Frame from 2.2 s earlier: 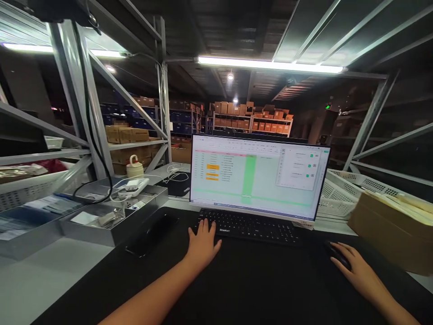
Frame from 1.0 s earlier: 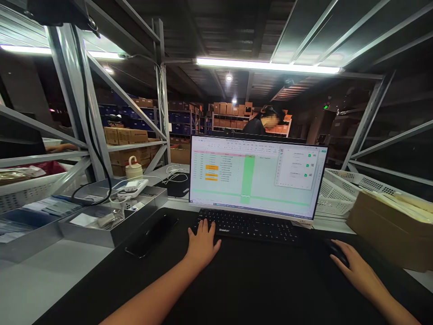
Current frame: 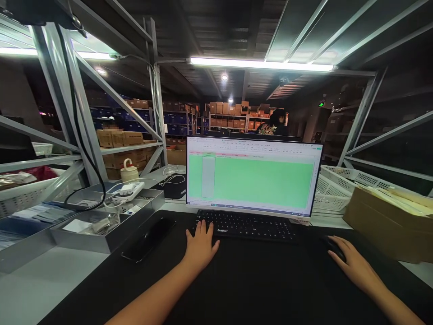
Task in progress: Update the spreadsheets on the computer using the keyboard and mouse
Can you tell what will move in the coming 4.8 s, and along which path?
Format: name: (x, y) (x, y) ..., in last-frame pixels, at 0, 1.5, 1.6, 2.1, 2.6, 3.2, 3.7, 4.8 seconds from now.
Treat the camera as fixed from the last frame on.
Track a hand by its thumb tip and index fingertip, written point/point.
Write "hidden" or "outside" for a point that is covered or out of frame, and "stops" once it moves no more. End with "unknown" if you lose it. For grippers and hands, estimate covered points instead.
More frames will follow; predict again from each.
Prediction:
right hand: (330, 250)/(328, 237) (338, 247)/(336, 237) (338, 247)/(335, 237) (338, 248)/(336, 237) (341, 251)/(334, 238) (340, 252)/(334, 238) (338, 252)/(331, 240) (342, 254)/(335, 241)

